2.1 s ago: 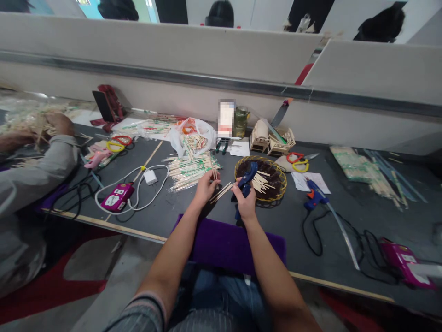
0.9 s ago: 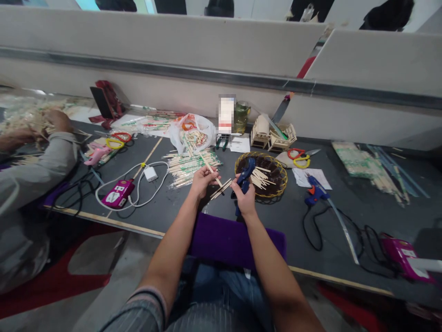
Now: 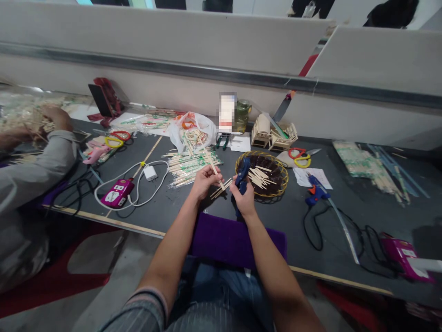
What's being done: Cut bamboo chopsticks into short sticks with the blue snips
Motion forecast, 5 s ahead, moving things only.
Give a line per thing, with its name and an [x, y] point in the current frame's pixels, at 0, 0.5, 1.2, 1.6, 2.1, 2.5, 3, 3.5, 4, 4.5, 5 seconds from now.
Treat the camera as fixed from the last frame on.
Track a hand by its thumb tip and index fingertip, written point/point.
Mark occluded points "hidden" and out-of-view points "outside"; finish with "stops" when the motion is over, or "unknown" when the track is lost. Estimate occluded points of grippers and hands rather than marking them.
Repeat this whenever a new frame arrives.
blue snips: [242, 176] [236, 178] [247, 177] [259, 180] [255, 180] [253, 179] [249, 178] [249, 178] [238, 182] [233, 181] [234, 180]
bamboo chopsticks: [214, 169] [215, 167] [211, 169] [216, 167] [221, 167] [220, 166] [220, 166] [220, 170] [221, 166] [229, 170] [233, 174]
left hand: [224, 176]/[218, 172] [226, 179]/[222, 175] [219, 173]/[215, 172] [223, 178]/[220, 179] [224, 179]/[222, 181] [224, 179]/[224, 179] [224, 180]/[225, 179] [224, 182]/[225, 181] [222, 175]/[224, 176] stops
right hand: [231, 184]/[234, 179] [224, 187]/[229, 181] [234, 182]/[237, 178] [243, 180]/[248, 177] [240, 181]/[245, 177] [237, 182]/[241, 177] [235, 184]/[238, 178] [235, 184]/[238, 179] [242, 189]/[243, 174] stops

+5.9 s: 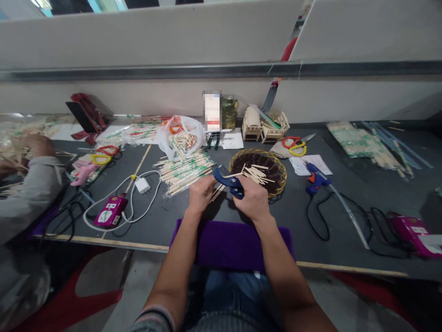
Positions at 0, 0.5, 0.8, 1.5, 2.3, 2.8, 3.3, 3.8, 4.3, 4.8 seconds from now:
blue snips: [230, 182] [258, 173] [248, 173] [227, 182] [226, 182] [248, 176] [255, 176] [266, 175] stops
bamboo chopsticks: [229, 177] [219, 185] [218, 187] [229, 171] [229, 172] [221, 176] [224, 179] [232, 194] [208, 167] [230, 189]
left hand: [216, 181]/[220, 180] [219, 191]/[218, 191] [216, 182]/[215, 186] [216, 180]/[221, 178] [216, 181]/[220, 180] [218, 185]/[216, 188] [219, 193]/[218, 196] [224, 205]/[224, 208] [213, 173]/[218, 178] [225, 195]/[222, 201]
right hand: [236, 190]/[233, 181] [248, 180]/[248, 173] [240, 183]/[239, 178] [228, 193]/[226, 188] [228, 194]/[227, 181] [238, 185]/[239, 177] [243, 182]/[245, 175] [251, 180]/[256, 173] stops

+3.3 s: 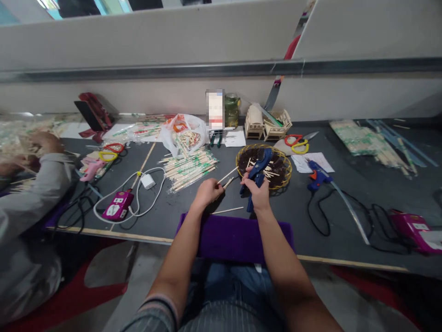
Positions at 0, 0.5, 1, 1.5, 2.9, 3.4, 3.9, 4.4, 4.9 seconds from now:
blue snips: [256, 172] [267, 171] [267, 171] [266, 172] [271, 172] [256, 174] [254, 172] stops
bamboo chopsticks: [226, 176] [234, 190] [211, 163] [232, 185] [211, 161] [207, 173] [212, 176] [212, 161] [219, 165]
left hand: [221, 189]/[221, 192] [226, 200]/[226, 204] [216, 169]/[220, 174] [227, 191]/[225, 197] [219, 162]/[219, 156] [211, 169]/[211, 161] [212, 160]/[214, 177] [219, 165]/[223, 166] [226, 168]/[229, 169]
right hand: [245, 178]/[247, 171] [253, 176]/[257, 169] [252, 176]/[255, 169] [251, 175]/[254, 168] [259, 174]/[262, 165] [245, 179]/[247, 170] [242, 180]/[244, 172] stops

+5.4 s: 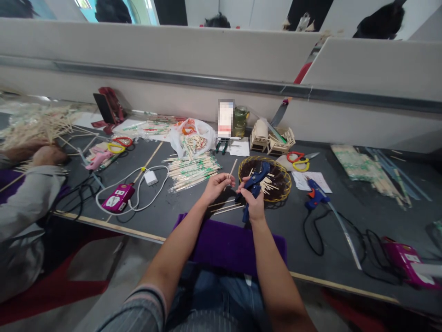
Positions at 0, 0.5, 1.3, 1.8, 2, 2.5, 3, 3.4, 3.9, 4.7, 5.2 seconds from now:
blue snips: [253, 182] [253, 182] [251, 182] [248, 186] [242, 187] [234, 196] [233, 199] [234, 201] [233, 201] [232, 199] [242, 188]
bamboo chopsticks: [231, 172] [227, 173] [232, 173] [231, 172] [227, 172] [228, 186] [230, 191] [231, 193] [232, 195] [230, 193] [225, 179]
left hand: [233, 180]/[233, 181] [233, 183]/[233, 182] [236, 183]/[235, 181] [234, 182]/[233, 183] [230, 182]/[228, 185] [225, 197]/[223, 202] [226, 201]/[224, 206] [226, 203]/[222, 209] [225, 203]/[222, 206] [222, 202]/[219, 206] [230, 183]/[227, 184]
right hand: [241, 187]/[244, 180] [241, 188]/[244, 181] [239, 188]/[243, 181] [238, 193]/[240, 182] [242, 195]/[242, 180] [240, 202]/[237, 185] [239, 204]/[235, 188] [240, 205]/[235, 190] [239, 205]/[235, 190] [238, 206]/[234, 198] [240, 197]/[240, 189]

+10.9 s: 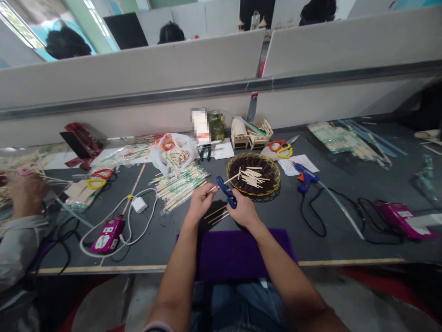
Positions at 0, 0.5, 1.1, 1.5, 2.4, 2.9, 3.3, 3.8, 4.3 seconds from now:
left hand: [218, 188]/[217, 194] [218, 188]/[218, 193] [218, 187]/[220, 189] [217, 188]/[219, 190] [222, 182]/[223, 185] [221, 183]/[222, 187] [217, 185]/[221, 188] [220, 184]/[222, 189] [221, 182]/[223, 186]

